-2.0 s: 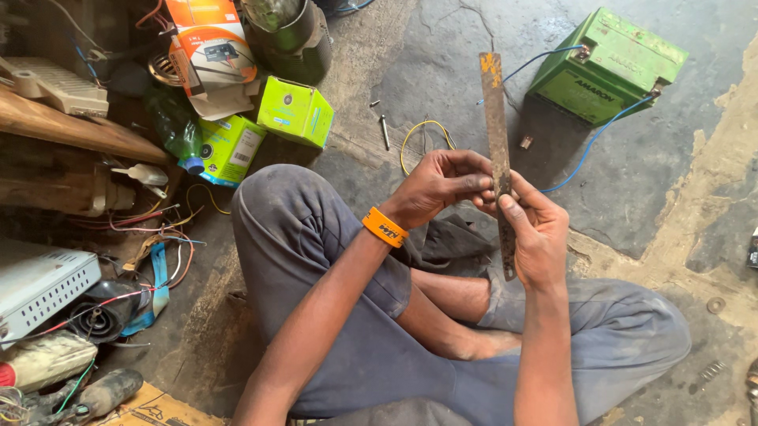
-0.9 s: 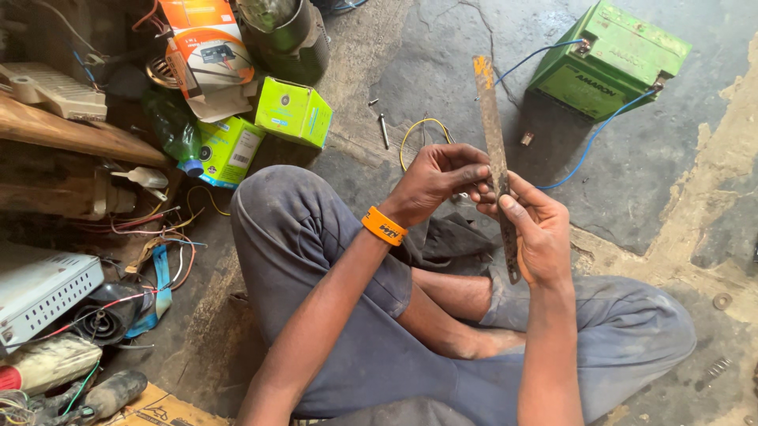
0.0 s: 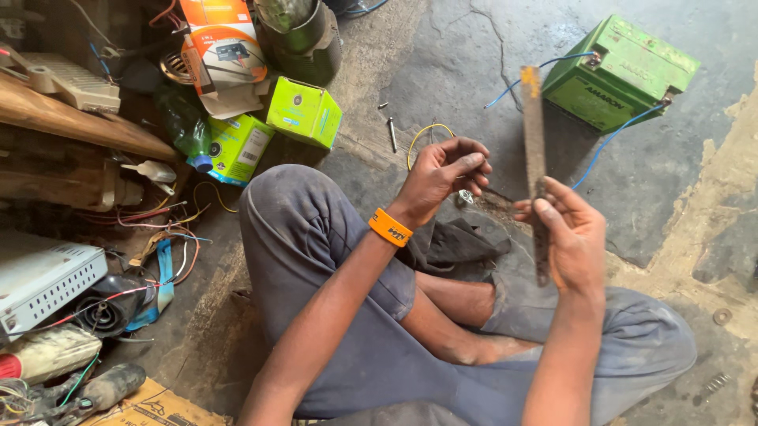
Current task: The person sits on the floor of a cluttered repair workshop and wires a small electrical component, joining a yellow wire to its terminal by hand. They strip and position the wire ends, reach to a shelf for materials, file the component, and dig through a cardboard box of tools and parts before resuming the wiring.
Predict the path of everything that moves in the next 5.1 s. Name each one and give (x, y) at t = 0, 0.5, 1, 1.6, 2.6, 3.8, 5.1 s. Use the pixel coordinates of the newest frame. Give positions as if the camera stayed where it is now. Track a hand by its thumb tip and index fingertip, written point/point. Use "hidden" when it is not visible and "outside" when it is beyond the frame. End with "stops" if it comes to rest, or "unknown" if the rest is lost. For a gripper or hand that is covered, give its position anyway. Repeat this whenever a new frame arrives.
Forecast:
flat metal file with orange tip: (535, 175) (601, 207) (545, 203) (557, 198) (568, 192) stops
thin black wire: (499, 195) (509, 237) hidden hidden (447, 150) stops
black cloth rag: (455, 247) (455, 247) (455, 247) (455, 247) (464, 241) (427, 249) (414, 251)
left hand: (476, 157)/(484, 156) (494, 179)/(504, 183) (472, 186)/(480, 191) (465, 195)/(465, 196) (487, 219)/(480, 198) (501, 359)/outside (491, 129)/(494, 133)
right hand: (541, 204)/(542, 180) (596, 210)/(604, 208) (551, 209)/(559, 201) (569, 202)/(566, 203) (491, 206)/(475, 211) (426, 241)/(437, 248) (411, 240)/(407, 216)

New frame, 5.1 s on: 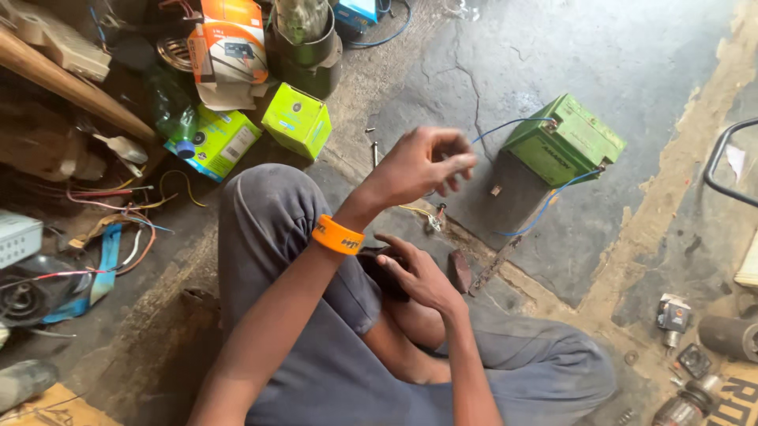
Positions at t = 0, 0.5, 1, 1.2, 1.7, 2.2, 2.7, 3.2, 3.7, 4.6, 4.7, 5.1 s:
small metal bulb holder: (436, 220) (436, 220) (435, 227) (434, 228) (442, 225) (447, 222) (451, 221) (451, 223) (448, 222) (450, 219) (449, 219) (442, 223)
yellow wire: (415, 209) (415, 209) (415, 209) (415, 209) (415, 154) (427, 156) stops
black cloth rag: (383, 270) (403, 272) stops
left hand: (468, 167)/(468, 171) (431, 207)/(426, 199) (424, 218)/(428, 213) (428, 215)/(431, 212) (432, 210)/(438, 210) (435, 220)/(445, 211) (444, 221)/(450, 211) (446, 224)/(454, 211) (440, 219)/(449, 201) (440, 220)/(445, 202) (438, 219)/(445, 202) (449, 204)/(448, 200)
right hand: (380, 260)/(378, 238) (460, 234)/(464, 221) (444, 224)/(444, 204) (441, 223)/(444, 211) (457, 224)/(457, 215) (459, 222)/(459, 211) (462, 223)/(462, 213) (460, 223)/(461, 215) (457, 223)/(455, 218) (449, 227)/(454, 215) (449, 227)/(455, 214) (443, 233)/(449, 220)

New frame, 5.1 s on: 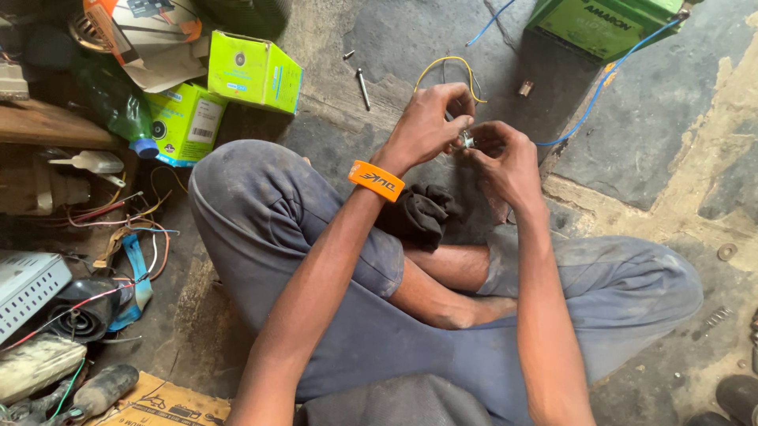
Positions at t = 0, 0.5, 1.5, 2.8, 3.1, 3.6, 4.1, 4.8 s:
yellow wire: (436, 62) (435, 62) (416, 89) stops
green plastic bottle with blue cap: (118, 104) (118, 104) (118, 104) (118, 104) (126, 87) (468, 160) (571, 70) (577, 80)
left hand: (468, 118)/(465, 113) (475, 119)/(472, 122) (437, 228)/(481, 223) (191, 87)/(144, 69) (137, 89)/(104, 78) (452, 89)/(448, 80) (463, 47)/(479, 56) (486, 66)/(489, 66)
right hand: (469, 153)/(474, 134) (546, 133)/(551, 118) (560, 148)/(555, 146) (588, 119)/(571, 123) (544, 129)/(529, 128) (458, 172)/(487, 106) (583, 93)/(565, 26) (592, 101)/(570, 43)

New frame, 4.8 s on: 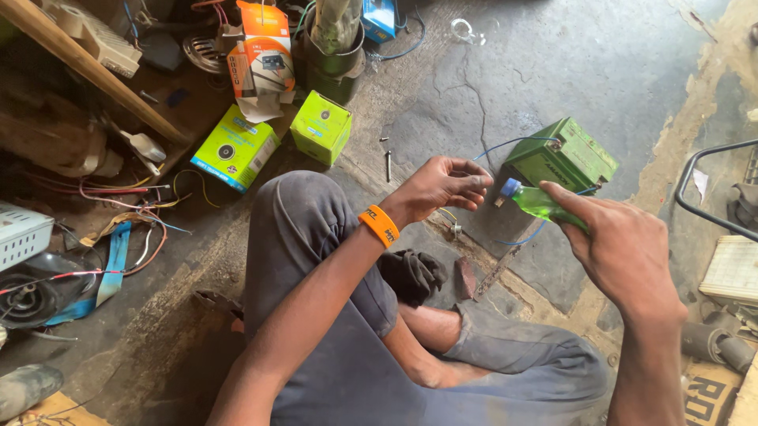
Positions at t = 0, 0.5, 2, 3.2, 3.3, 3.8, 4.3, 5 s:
black cloth rag: (413, 276) (413, 276) (413, 276) (413, 276) (413, 276) (449, 270) (475, 262) (465, 280)
green plastic bottle with blue cap: (551, 206) (574, 197) (458, 125) (167, 85) stops
left hand: (487, 182)/(485, 183) (506, 194)/(497, 149) (467, 206)/(469, 203) (444, 220)/(443, 214) (440, 222)/(437, 212) (473, 230)/(458, 208) (489, 291)/(463, 244) (436, 174)/(437, 195)
right hand: (555, 221)/(547, 185) (589, 214)/(572, 176) (461, 133)/(474, 96) (508, 269)/(511, 256) (467, 282)/(471, 264) (451, 259)/(452, 248) (466, 251)/(463, 247) (477, 251)/(466, 255)

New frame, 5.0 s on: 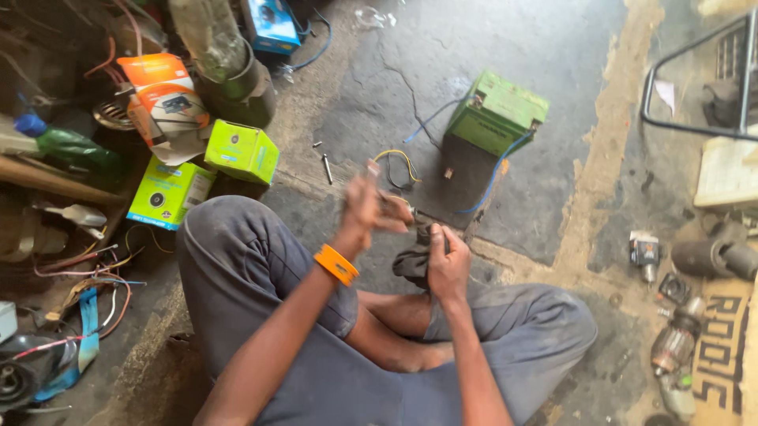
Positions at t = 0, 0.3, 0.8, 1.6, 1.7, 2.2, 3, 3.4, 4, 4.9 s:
yellow wire: (386, 153) (386, 153) (386, 153) (386, 153) (386, 153) (386, 153) (386, 153) (386, 153) (386, 153) (376, 167)
black cloth rag: (416, 260) (401, 285) (401, 297) (389, 247) (388, 246) (381, 282) (388, 288) (360, 284) (345, 226) (345, 226)
left hand: (371, 164)/(382, 183) (416, 202)/(410, 196) (413, 219)/(401, 206) (428, 251)/(441, 350) (427, 252)/(437, 352) (412, 230)/(408, 214) (378, 273)/(390, 254) (359, 246)/(358, 245) (401, 214)/(408, 196) (402, 216)/(399, 213)
right hand: (435, 227)/(429, 234) (424, 234)/(418, 221) (410, 249)/(403, 239) (408, 248)/(406, 239) (406, 254)/(403, 244) (401, 250)/(398, 235) (386, 295)/(383, 259) (428, 256)/(424, 231) (459, 202)/(459, 180) (423, 229)/(436, 210)

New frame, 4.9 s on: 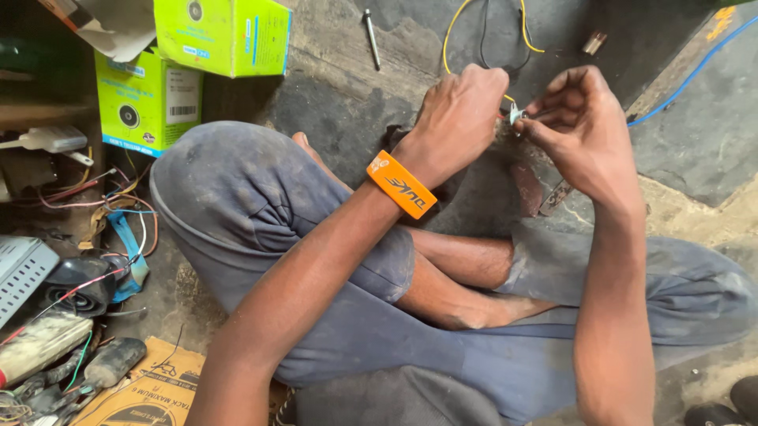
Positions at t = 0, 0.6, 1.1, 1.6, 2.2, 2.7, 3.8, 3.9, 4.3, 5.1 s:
small metal bulb holder: (515, 116) (509, 111) (512, 196) (513, 235) (546, 349) (536, 330) (527, 325) (522, 321) (549, 314) (533, 313)
yellow wire: (459, 12) (549, 26) (620, 94) (488, 320) (510, 394) outside outside outside outside outside
left hand: (491, 101)/(487, 97) (510, 127)/(509, 106) (507, 215)/(537, 187) (507, 245)/(537, 238) (531, 365)/(562, 362) (512, 349)/(564, 353) (504, 335)/(540, 340) (499, 339)/(538, 339) (540, 328)/(530, 316) (521, 337)/(548, 324)
right hand: (523, 125)/(551, 96) (565, 110)/(570, 95) (652, 197)/(661, 183) (543, 245)/(525, 269) (563, 346)/(569, 334) (581, 365)/(529, 357) (573, 331)/(536, 327) (557, 319)/(522, 330) (546, 307)/(545, 292) (558, 301)/(531, 302)

